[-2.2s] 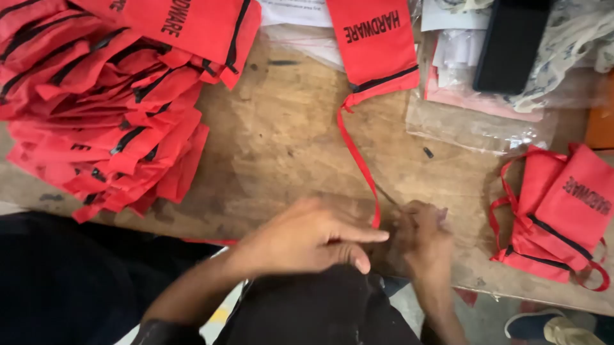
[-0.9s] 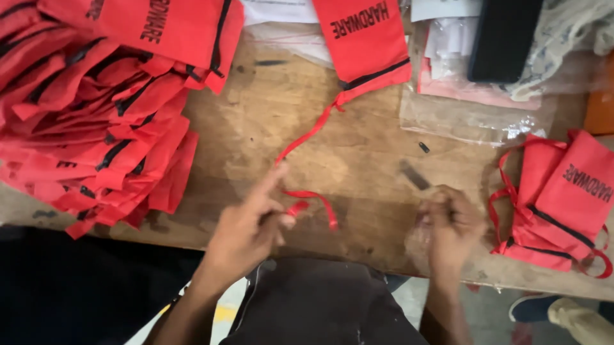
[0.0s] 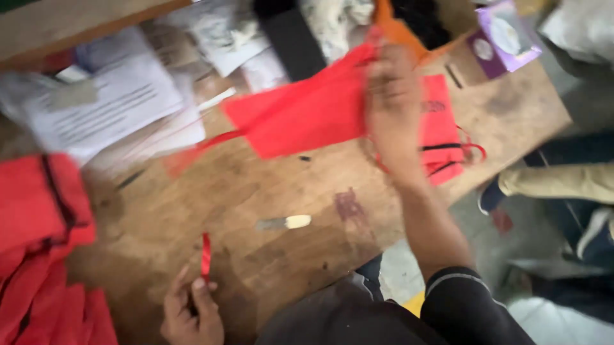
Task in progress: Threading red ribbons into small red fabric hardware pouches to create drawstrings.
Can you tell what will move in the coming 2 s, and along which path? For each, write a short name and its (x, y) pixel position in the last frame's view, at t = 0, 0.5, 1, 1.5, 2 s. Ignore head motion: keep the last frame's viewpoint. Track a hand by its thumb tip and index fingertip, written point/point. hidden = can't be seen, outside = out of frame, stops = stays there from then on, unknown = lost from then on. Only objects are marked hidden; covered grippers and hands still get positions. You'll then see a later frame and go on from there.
red HARDWARE zipper pouch: (312, 107) (431, 144) (404, 159) (367, 179) (367, 179)
red HARDWARE zipper pouch: (58, 179) (58, 179) (58, 179) (58, 179) (189, 167)
left hand: (202, 282)/(189, 268) (202, 276)/(196, 260) (205, 281)/(199, 271) (207, 282)/(201, 275) (209, 286)/(206, 274)
right hand: (374, 67)/(374, 68) (416, 192)/(422, 167) (112, 230)/(76, 200) (90, 233)/(65, 184) (219, 182)/(183, 179)

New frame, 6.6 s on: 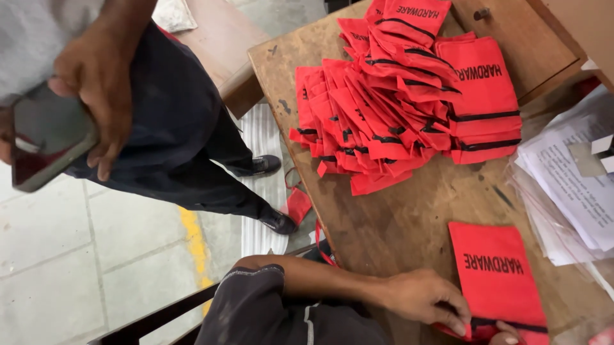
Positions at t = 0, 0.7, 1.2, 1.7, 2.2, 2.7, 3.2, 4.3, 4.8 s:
red HARDWARE zipper pouch: (496, 278) (533, 260) (529, 265) (524, 270) (520, 276) (519, 274) (519, 277) (507, 268) (512, 269)
long red ribbon: (324, 247) (454, 344) (445, 343) (435, 342) (424, 341) (426, 344) outside (426, 339) (432, 334)
left hand: (458, 329)/(463, 322) (499, 318)/(503, 315) unknown
right hand: (500, 334)/(496, 325) outside unknown

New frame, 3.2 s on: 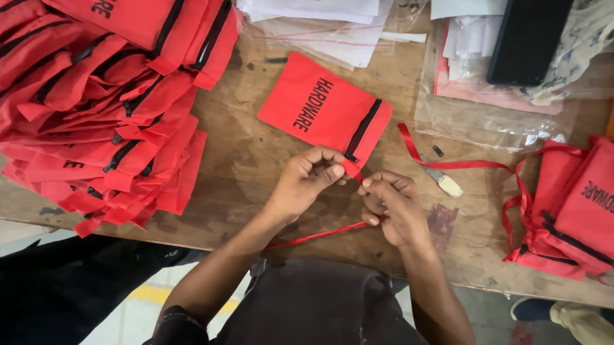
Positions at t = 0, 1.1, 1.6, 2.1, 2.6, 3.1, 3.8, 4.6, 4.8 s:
red HARDWARE zipper pouch: (324, 110) (318, 110) (316, 110) (307, 114) (310, 119) (295, 115) (247, 196) (228, 195) (304, 164)
long red ribbon: (331, 233) (328, 227) (323, 223) (344, 213) (345, 187) (310, 189) (170, 283) (163, 278) (169, 284)
left hand: (341, 168)/(346, 163) (331, 171)/(331, 168) (323, 171)/(321, 171) (342, 194)/(321, 161) (339, 203)/(343, 192) (303, 201)/(318, 199) (307, 225)/(310, 214) (290, 206)/(287, 201) (302, 202)/(302, 194)
right hand: (369, 180)/(366, 192) (351, 185)/(354, 166) (342, 178)/(340, 164) (340, 175)/(334, 163) (346, 168)/(345, 155) (350, 174)/(347, 167) (337, 208)/(302, 199) (313, 195)/(300, 187) (320, 189)/(308, 177)

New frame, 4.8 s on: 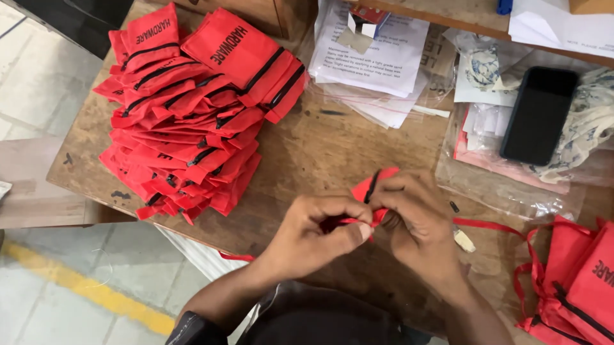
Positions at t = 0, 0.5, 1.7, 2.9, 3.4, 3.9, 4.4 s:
red HARDWARE zipper pouch: (369, 192) (354, 195) (386, 212) (395, 201) (376, 222) (381, 212) (387, 236)
long red ribbon: (240, 257) (244, 249) (259, 235) (266, 237) (246, 240) (255, 241) (258, 236)
left hand: (361, 220)/(363, 214) (371, 215)/(377, 212) (377, 223)/(384, 205) (391, 214)/(387, 200) (386, 220)/(393, 218) (389, 223)/(399, 219) (383, 225)/(389, 218)
right hand: (375, 217)/(371, 202) (394, 215)/(402, 204) (396, 213)/(395, 201) (402, 220)/(407, 206) (398, 220)/(408, 209) (404, 225)/(415, 213) (398, 267)/(403, 253)

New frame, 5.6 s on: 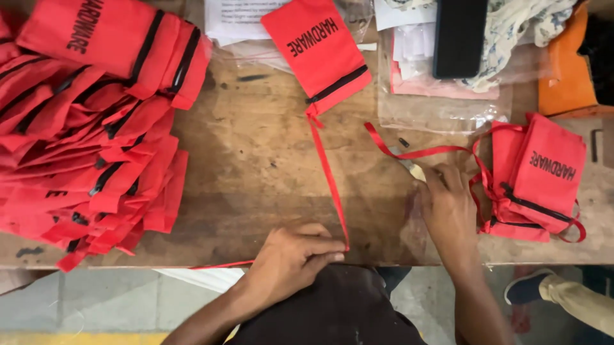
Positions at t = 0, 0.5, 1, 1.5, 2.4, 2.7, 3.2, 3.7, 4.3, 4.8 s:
red HARDWARE zipper pouch: (317, 48) (317, 48) (317, 48) (317, 48) (317, 48) (306, 40) outside (514, 162) stops
red HARDWARE zipper pouch: (101, 34) (101, 34) (101, 34) (101, 34) (101, 34) (101, 34) (101, 34) (101, 34) (40, 69) (180, 61)
small blade with pale taped handle: (411, 166) (395, 182) (379, 197) (380, 194) (336, 185) stops
long red ribbon: (334, 196) (346, 179) (351, 210) (354, 203) (198, 232) (247, 201) (280, 171) (269, 177) (264, 185) (277, 200)
left hand: (336, 257)/(341, 245) (363, 256)/(375, 230) (326, 228)/(326, 207) (331, 220)/(328, 211) (165, 264)/(118, 238) (226, 232)/(206, 209) (265, 193)/(254, 180) (263, 202)/(258, 187) (257, 211)/(254, 197) (263, 222)/(262, 205)
right hand: (419, 188)/(421, 168) (356, 235)/(353, 213) (385, 210)/(382, 206) (393, 196)/(390, 189) (343, 141)/(355, 123) (315, 103)/(323, 87) outside (429, 152)/(438, 140) (135, 113)/(92, 97) (256, 78)/(231, 67)

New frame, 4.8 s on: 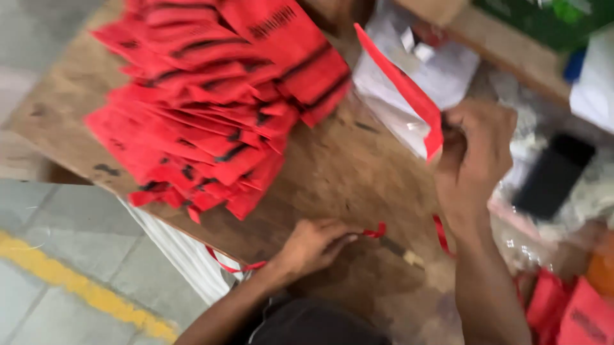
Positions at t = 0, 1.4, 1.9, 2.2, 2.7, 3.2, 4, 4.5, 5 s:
red HARDWARE zipper pouch: (408, 91) (474, 196) (474, 213) (485, 211) (493, 212) (492, 213) (498, 217) (507, 219) (506, 220)
long red ribbon: (374, 232) (403, 283) (447, 249) (453, 253) (462, 253) (463, 253) stops
left hand: (349, 242)/(359, 229) (383, 240)/(391, 232) (397, 266)/(399, 251) (400, 261)/(397, 240) (405, 260)/(384, 233) (409, 267)/(388, 241) (414, 276)/(427, 263) (419, 275)/(429, 266) (416, 282)/(425, 267)
right hand: (448, 134)/(445, 118) (453, 291)/(469, 275) (433, 248)/(427, 234) (440, 252)/(436, 238) (445, 252)/(439, 237) stops

